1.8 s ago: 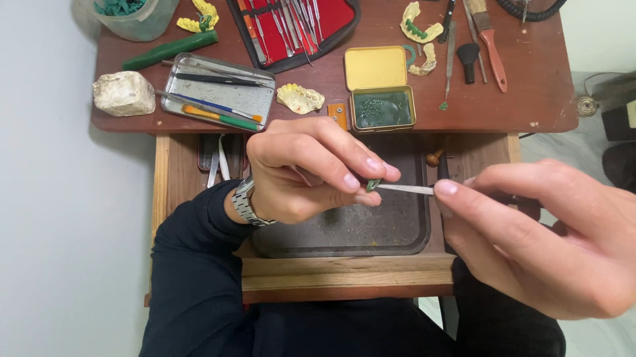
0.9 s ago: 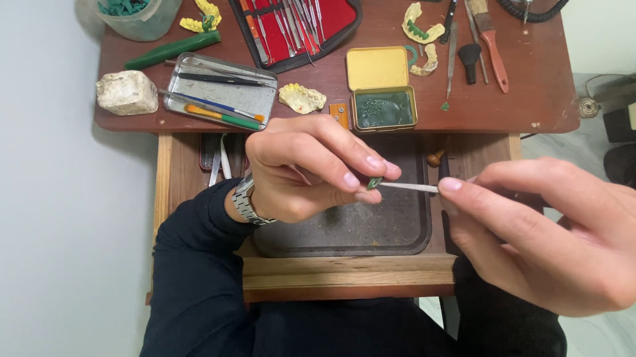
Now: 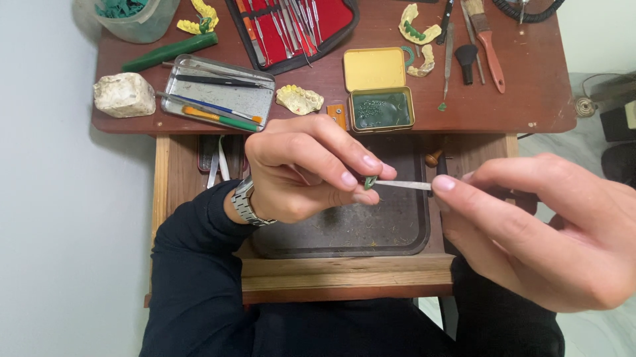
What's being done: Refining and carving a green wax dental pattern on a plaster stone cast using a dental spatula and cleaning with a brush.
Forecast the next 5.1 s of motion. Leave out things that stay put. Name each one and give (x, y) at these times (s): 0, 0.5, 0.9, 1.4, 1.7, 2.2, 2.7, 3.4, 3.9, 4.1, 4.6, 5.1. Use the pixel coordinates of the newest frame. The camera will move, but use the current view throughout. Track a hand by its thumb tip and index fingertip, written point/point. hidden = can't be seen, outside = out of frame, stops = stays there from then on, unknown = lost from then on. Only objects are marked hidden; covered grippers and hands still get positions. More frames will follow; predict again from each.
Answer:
small green wax pattern: (370, 181) (368, 180) (361, 181) (359, 185) (360, 182) (378, 162) (389, 157) (390, 156) (386, 143) (391, 142) (385, 136) (383, 128)
pointed metal needle file: (430, 186) (436, 185) (491, 185) (470, 191) (494, 158) (464, 120) (439, 86) stops
black soft-bristled brush: (466, 62) (466, 62) (466, 62) (466, 62) (466, 62) (466, 62) (475, 47) (490, 24) (423, 156) (449, 160) (414, 148) (414, 171)
left hand: (369, 201)/(348, 188) (366, 201)/(347, 182) (348, 197)/(346, 162) (345, 192)/(354, 173) (347, 182)/(360, 168) (366, 177)/(363, 159) (374, 172)/(382, 151) (375, 171)/(386, 148) (376, 157)/(378, 134) (379, 157)/(383, 137) (374, 137)/(393, 114) (378, 137)/(385, 119)
right hand: (451, 193)/(442, 184) (458, 189)/(448, 179) (504, 198)/(514, 180) (484, 199)/(488, 183) (504, 176)/(526, 141) (498, 51)/(498, 30) (457, 59)/(464, 54) (494, 60)/(513, 17) (425, 166)/(429, 154) (446, 174)/(465, 152) (422, 167)/(428, 145) (417, 190)/(426, 173)

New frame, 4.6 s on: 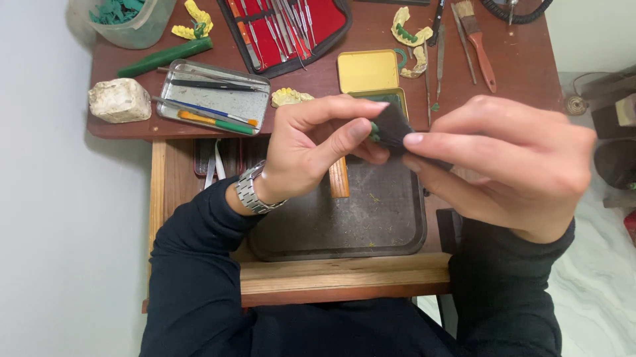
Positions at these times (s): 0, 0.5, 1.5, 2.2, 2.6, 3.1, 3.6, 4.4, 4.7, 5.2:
small green wax pattern: (375, 131) (373, 123) (374, 131) (372, 135) (373, 162) (371, 185) (375, 194) (375, 201) (376, 205) (378, 205)
black soft-bristled brush: (399, 136) (398, 159) (382, 164) (408, 152) (383, 128) (372, 135) (375, 145) (370, 145) stops
left hand: (364, 132)/(381, 110) (368, 132)/(374, 114) (367, 145)/(360, 123) (362, 138)/(372, 106) (363, 174)/(353, 151) (367, 215)/(348, 180) (374, 223)/(355, 193) (369, 231)/(357, 196) (373, 234)/(358, 199) (372, 230)/(362, 203)
right hand: (411, 159)/(415, 137) (406, 181)/(414, 164) (388, 179)/(395, 173) (423, 170)/(426, 150) (380, 162)/(394, 148) (383, 179)/(387, 167) (382, 198)/(390, 175) (386, 197)/(390, 175) (383, 203)/(388, 184) (387, 200)/(392, 189)

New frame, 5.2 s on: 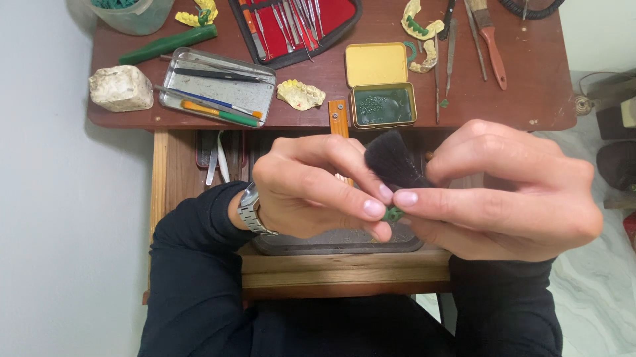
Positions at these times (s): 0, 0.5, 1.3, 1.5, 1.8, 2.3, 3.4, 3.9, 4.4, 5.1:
small green wax pattern: (392, 213) (391, 216) (363, 165) (362, 167) (363, 128) (374, 160) (372, 184) (371, 192) (375, 195) (375, 196)
black soft-bristled brush: (399, 167) (397, 168) (483, 36) (476, 46) (470, 49) stops
flat-handled steel scalpel: (450, 54) (450, 54) (450, 54) (450, 54) (450, 54) (458, 67) (525, 227) (500, 248) stops
left hand: (383, 239)/(376, 212) (387, 230)/(376, 213) (364, 184)/(349, 165) (367, 182)/(349, 167) (368, 147)/(354, 125) (381, 174)/(366, 155) (372, 187)/(363, 180) (371, 192)/(362, 193) (370, 194)/(366, 197) (371, 192)/(366, 195)
right hand: (399, 207)/(407, 198) (397, 209)/(404, 197) (481, 47)/(488, 33) (479, 56)/(486, 54) (457, 71)/(469, 69) (449, 74)/(463, 68) (456, 237)/(478, 210) (431, 248)/(443, 225) (426, 246)/(438, 228) (424, 247)/(435, 229)

